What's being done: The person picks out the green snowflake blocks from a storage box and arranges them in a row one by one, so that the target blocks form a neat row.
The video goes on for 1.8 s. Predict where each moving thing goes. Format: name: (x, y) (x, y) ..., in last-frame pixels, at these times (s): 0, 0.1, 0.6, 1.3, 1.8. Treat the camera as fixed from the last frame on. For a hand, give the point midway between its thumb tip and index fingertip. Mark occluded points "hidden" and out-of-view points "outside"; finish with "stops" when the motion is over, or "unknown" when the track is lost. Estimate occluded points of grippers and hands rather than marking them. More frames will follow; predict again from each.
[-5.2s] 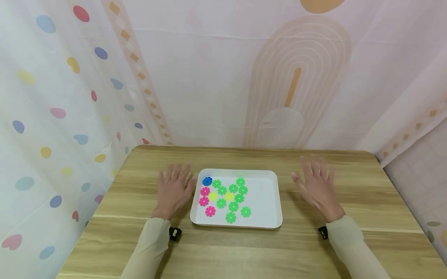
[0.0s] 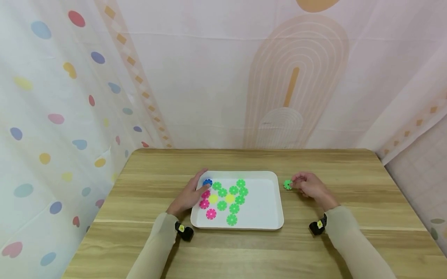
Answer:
right hand: (279, 182) (279, 183) (280, 184) (280, 183) (267, 176)

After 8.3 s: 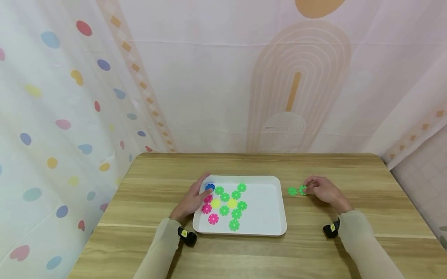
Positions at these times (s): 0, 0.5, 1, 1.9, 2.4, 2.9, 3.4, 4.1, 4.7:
right hand: (292, 189) (291, 189) (292, 190) (282, 179) (246, 182) (227, 192) stops

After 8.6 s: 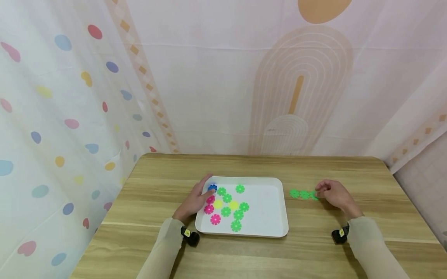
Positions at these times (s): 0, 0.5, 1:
right hand: (304, 192) (289, 179) (255, 176)

